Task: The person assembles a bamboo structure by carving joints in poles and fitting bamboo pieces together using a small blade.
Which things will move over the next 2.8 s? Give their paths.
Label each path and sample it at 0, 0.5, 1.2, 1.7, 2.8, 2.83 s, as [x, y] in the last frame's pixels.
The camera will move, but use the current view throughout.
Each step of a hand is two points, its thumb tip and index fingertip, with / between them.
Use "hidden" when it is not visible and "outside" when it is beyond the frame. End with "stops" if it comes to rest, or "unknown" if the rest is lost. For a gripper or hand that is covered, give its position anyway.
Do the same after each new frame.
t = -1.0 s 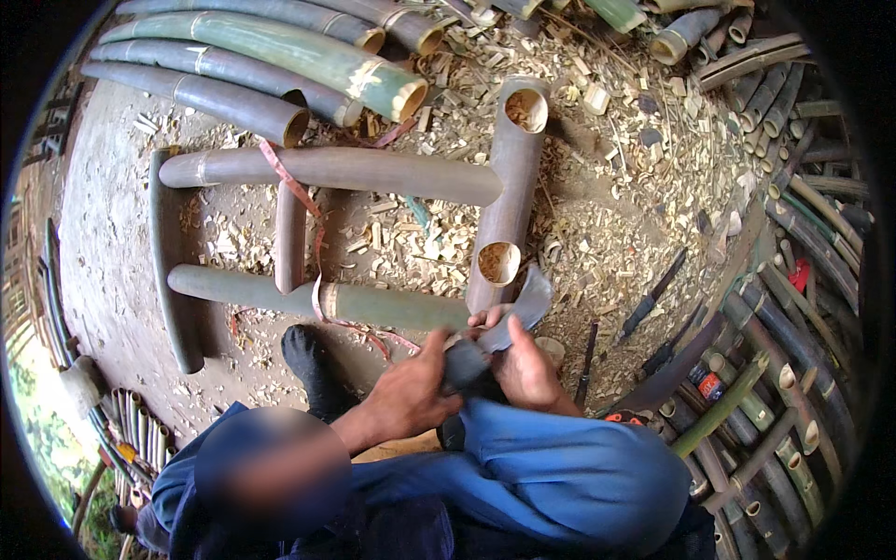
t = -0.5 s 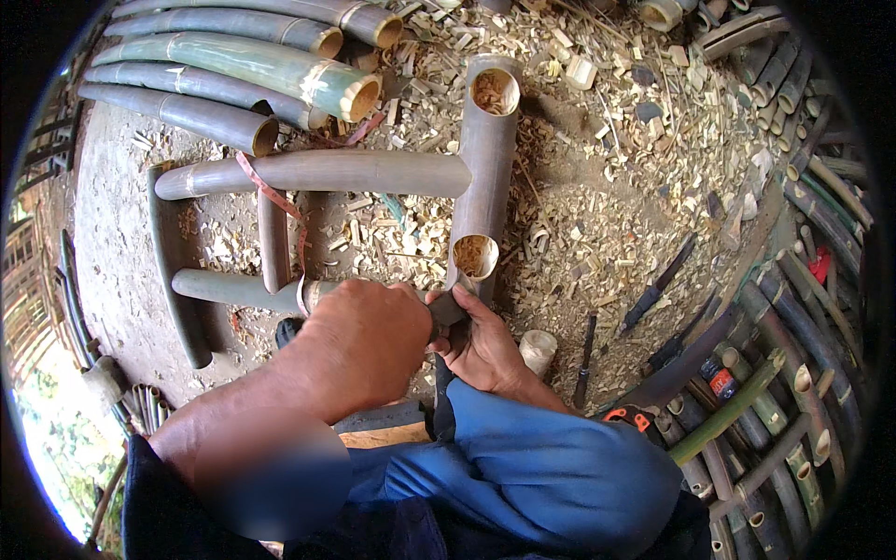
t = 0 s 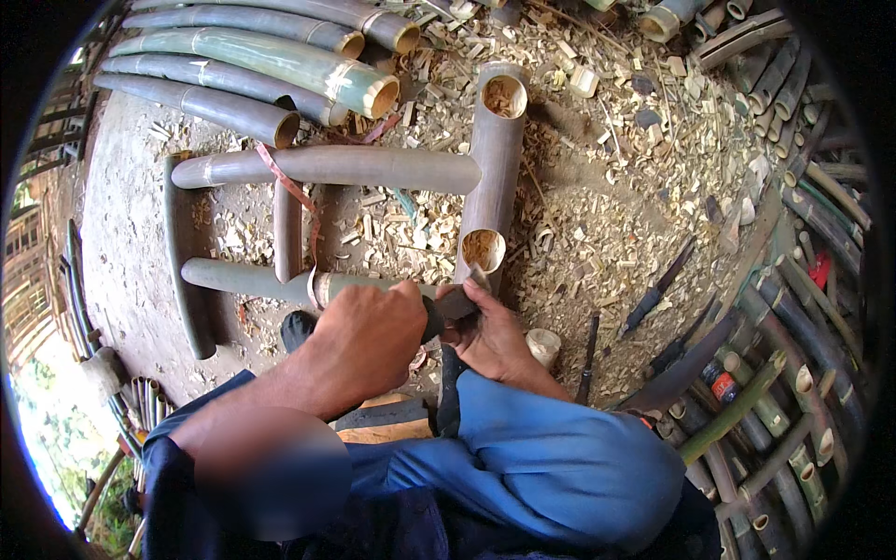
broad-bladed carving knife with black wrapped handle: [451, 307] [457, 306] [439, 278] [477, 325] [460, 309] [456, 302]
left hand: [394, 348]/[388, 314] [409, 359]/[394, 332] [371, 271]/[369, 257] [442, 385]/[430, 361] [453, 371]/[434, 350] [446, 365]/[429, 346]
right hand: [472, 281]/[444, 291] [477, 282]/[456, 290] [459, 276]/[435, 273] [476, 299]/[463, 317] [457, 288]/[451, 302] [450, 282]/[446, 296]

